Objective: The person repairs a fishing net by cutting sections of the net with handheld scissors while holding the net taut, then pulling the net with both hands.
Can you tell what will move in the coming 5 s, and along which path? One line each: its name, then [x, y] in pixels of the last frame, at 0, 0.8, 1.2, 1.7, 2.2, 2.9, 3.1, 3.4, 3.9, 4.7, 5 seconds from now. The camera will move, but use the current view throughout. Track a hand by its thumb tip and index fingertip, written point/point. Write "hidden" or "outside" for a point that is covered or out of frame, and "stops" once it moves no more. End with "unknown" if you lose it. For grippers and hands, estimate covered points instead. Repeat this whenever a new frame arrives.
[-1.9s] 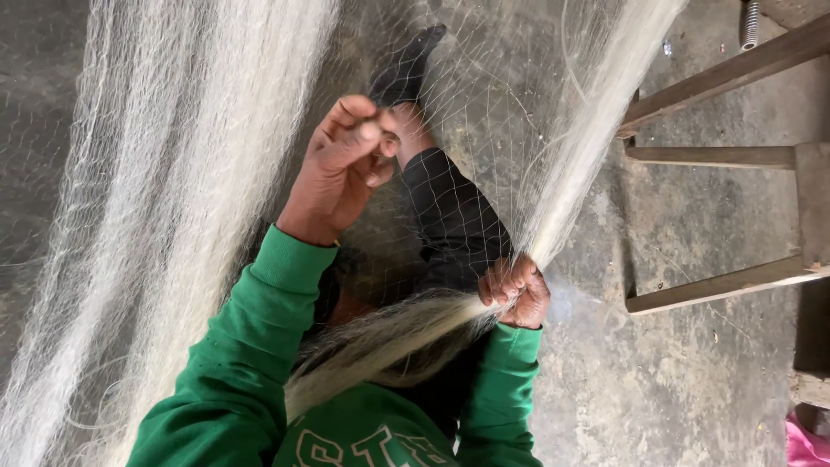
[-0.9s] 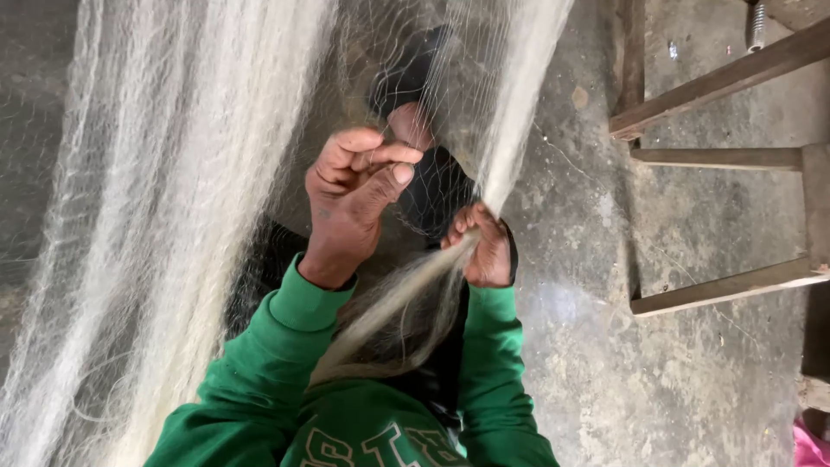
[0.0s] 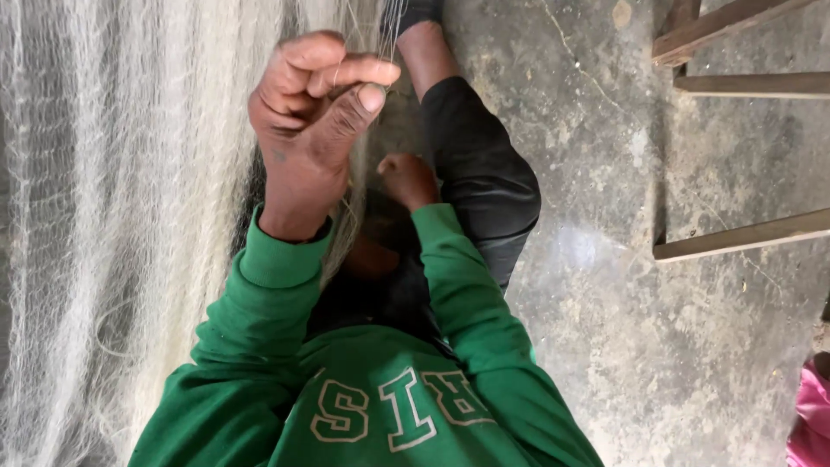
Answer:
white fishing net: [169, 169] [173, 99] [195, 95] [187, 99] [184, 103] [175, 94] [176, 93] [185, 91] [172, 85] [166, 80] [162, 82]
blue-handled scissors: hidden hidden [488, 186] [496, 163] [478, 155] [443, 180] [446, 194] [449, 195] [497, 193] [518, 126] [525, 126]
left hand: [379, 94]/[339, 46] [411, 112]/[388, 66] [453, 134]/[444, 81] [459, 134]/[454, 76] [467, 140]/[452, 72] [458, 133]/[437, 69] [455, 133]/[436, 67] [464, 141]/[448, 73] [452, 156]/[445, 51] [464, 166]/[463, 65] [466, 162]/[461, 55]
right hand: [386, 170]/[381, 175] [403, 194]/[404, 184] [483, 190]/[487, 151] [497, 150]/[483, 147] [474, 150]/[474, 143] [447, 202]/[435, 171] [447, 221]/[439, 184] [444, 236]/[430, 194] [475, 204]/[504, 174] [512, 130]/[540, 106] [518, 126]/[541, 106]

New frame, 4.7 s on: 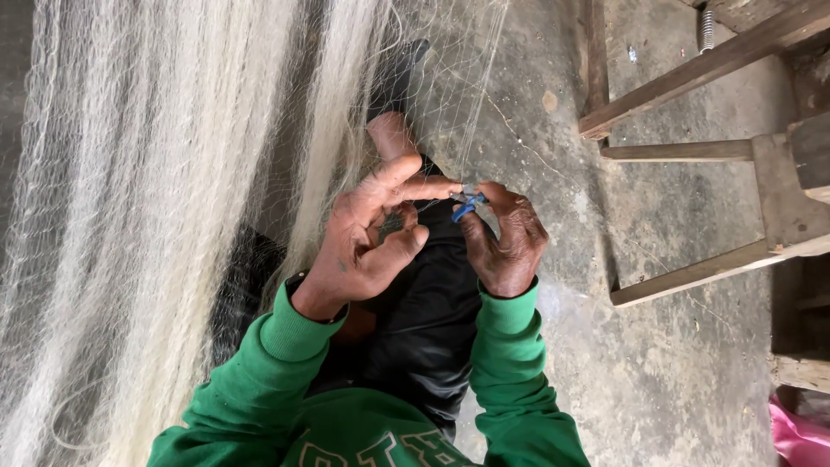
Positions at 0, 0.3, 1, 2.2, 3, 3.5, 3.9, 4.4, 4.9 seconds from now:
white fishing net: [188, 182] [184, 183] [187, 188] [207, 176] [209, 173] [194, 185] [190, 188] [185, 188] [182, 183]
blue-handled scissors: [467, 201] [471, 200] [530, 157] [557, 171] [461, 214] [454, 211] [454, 211] [425, 217] [382, 245]
left hand: [425, 235]/[418, 161] [427, 231]/[416, 155] [424, 215]/[418, 159] [432, 196]/[409, 165] [448, 206]/[424, 182] [444, 206]/[425, 184] [441, 206]/[422, 182] [419, 194]/[396, 171] [328, 158]/[288, 150]
right hand: [463, 204]/[482, 186] [468, 201]/[483, 186] [557, 191]/[507, 147] [576, 210]/[531, 166] [441, 224]/[467, 193] [445, 217]/[468, 190] [447, 216]/[466, 193] [422, 226]/[432, 205] [374, 265]/[379, 256]

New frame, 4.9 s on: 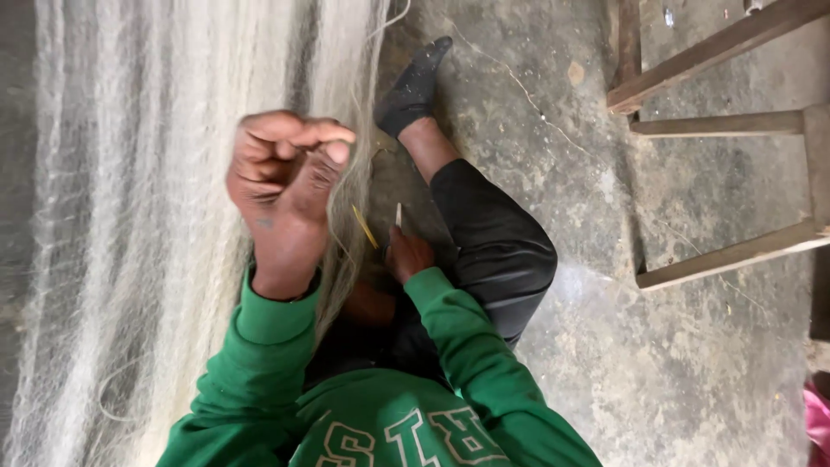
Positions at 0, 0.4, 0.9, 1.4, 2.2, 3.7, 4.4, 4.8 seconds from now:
white fishing net: [195, 175] [186, 169] [192, 149] [193, 145] [174, 209] [197, 166] [189, 171] [187, 173]
blue-handled scissors: [399, 228] [403, 245] [408, 271] stops
yellow netting needle: [366, 227] [366, 227] [366, 227] [366, 227] [366, 227] [500, 147] [525, 123] [495, 149]
left hand: [341, 145]/[300, 137] [343, 157]/[312, 133] [372, 167]/[355, 137] [419, 150]/[390, 130] [406, 165]/[364, 140] [439, 188]/[403, 143] [423, 153]/[394, 134] [412, 145]/[381, 132]
right hand: [392, 248]/[396, 239] [390, 251]/[395, 251] [470, 113]/[455, 119] [510, 157]/[501, 171] [465, 176]/[452, 174] [484, 157]/[488, 140] [514, 123]/[515, 117] [490, 147]/[480, 137]

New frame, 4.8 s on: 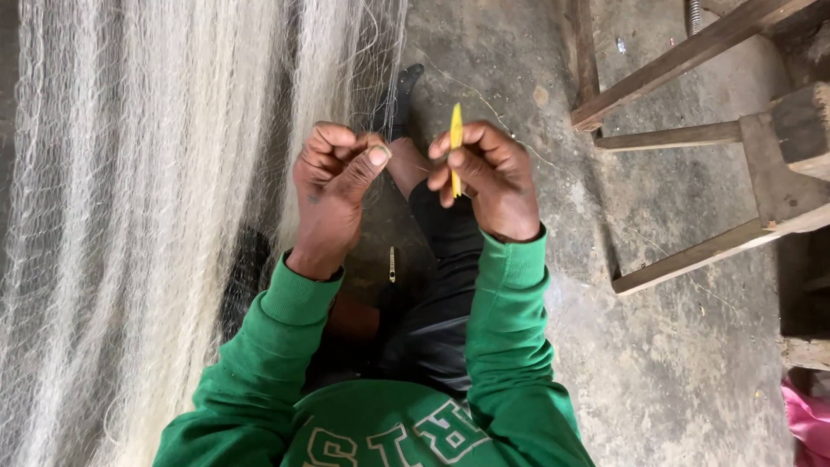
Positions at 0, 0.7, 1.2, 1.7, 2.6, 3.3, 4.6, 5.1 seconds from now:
white fishing net: [175, 179] [176, 183] [179, 183] [176, 182] [178, 182] [184, 183] [190, 177] [192, 172]
yellow netting needle: [456, 150] [731, 179] [443, 172] [440, 167] [415, 193] [419, 187] [457, 166] [516, 192]
left hand: [383, 151]/[355, 141] [396, 170]/[368, 152] [399, 171]/[367, 144] [397, 157]/[363, 140] [395, 148]/[359, 139] [379, 145]/[344, 142] [401, 144]/[364, 149] [403, 144]/[363, 152]
right hand: [453, 150]/[444, 142] [709, 149]/[708, 137] [414, 159]/[411, 171] [412, 150]/[411, 162] [416, 183]/[400, 177] [423, 189]/[403, 162] [454, 167]/[439, 151] [539, 195]/[511, 180]

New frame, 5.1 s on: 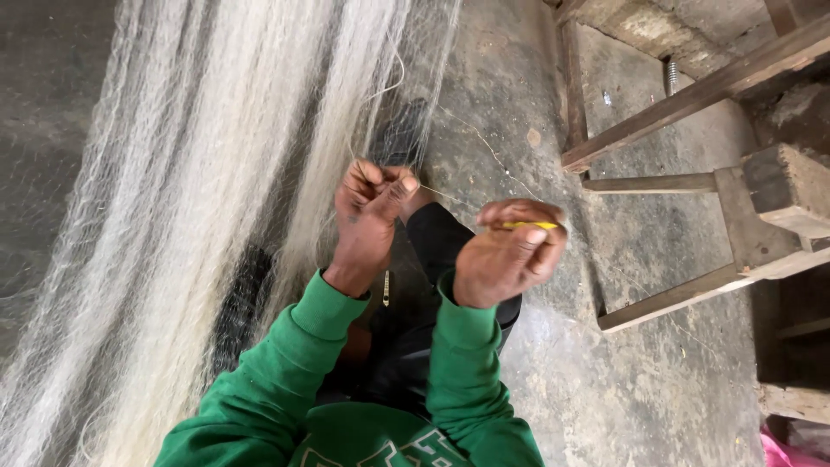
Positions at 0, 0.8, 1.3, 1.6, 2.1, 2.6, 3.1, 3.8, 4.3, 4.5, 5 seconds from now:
white fishing net: [223, 188] [235, 180] [236, 180] [236, 178] [239, 179] [236, 177] [256, 178] stops
yellow netting needle: [525, 226] [610, 284] [611, 293] [603, 295] [607, 299] [608, 299] [608, 299] [447, 194] [432, 187] [439, 169] [635, 325]
left hand: [419, 176]/[382, 181] [422, 185]/[386, 191] [420, 183]/[387, 189] [423, 184]/[390, 187] [421, 182]/[390, 184] [423, 180]/[392, 183] [423, 180]/[389, 187] [419, 202]/[383, 214] [429, 198]/[393, 214] [429, 191]/[394, 196] [380, 176]/[334, 181]
right hand: [544, 229]/[518, 215] [621, 287]/[603, 280] [624, 295]/[605, 289] [615, 296]/[597, 290] [620, 300]/[602, 293] [621, 301]/[604, 294] [617, 296]/[602, 290] [446, 192]/[453, 188] [433, 188]/[437, 172] [444, 172]/[438, 165] [635, 313]/[622, 309]

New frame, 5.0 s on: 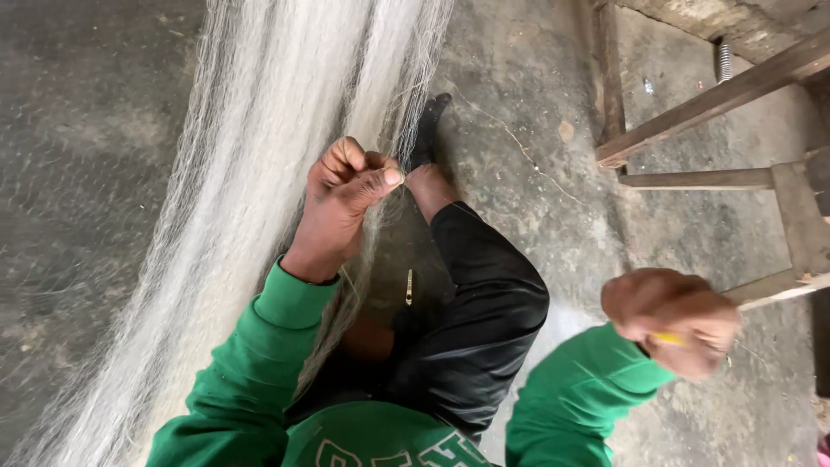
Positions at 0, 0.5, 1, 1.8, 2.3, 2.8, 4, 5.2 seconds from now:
white fishing net: [272, 182] [268, 173] [249, 182] [247, 192] [249, 191] [240, 191] [250, 187] [250, 195]
yellow netting needle: [668, 339] [451, 217] [499, 243] [524, 307] [462, 366] [495, 230] [489, 186] [673, 293]
left hand: [397, 175]/[351, 180] [428, 187]/[379, 199] [435, 194]/[390, 201] [408, 181]/[364, 191] [412, 187]/[370, 192] [430, 206]/[390, 226] [419, 183]/[376, 186] [407, 183]/[365, 189]
right hand: [668, 325]/[654, 320] [457, 220]/[454, 216] [508, 247]/[523, 205] [516, 312]/[516, 295] [450, 359]/[440, 350] [494, 231]/[499, 220] [496, 189]/[492, 183] [711, 294]/[689, 310]

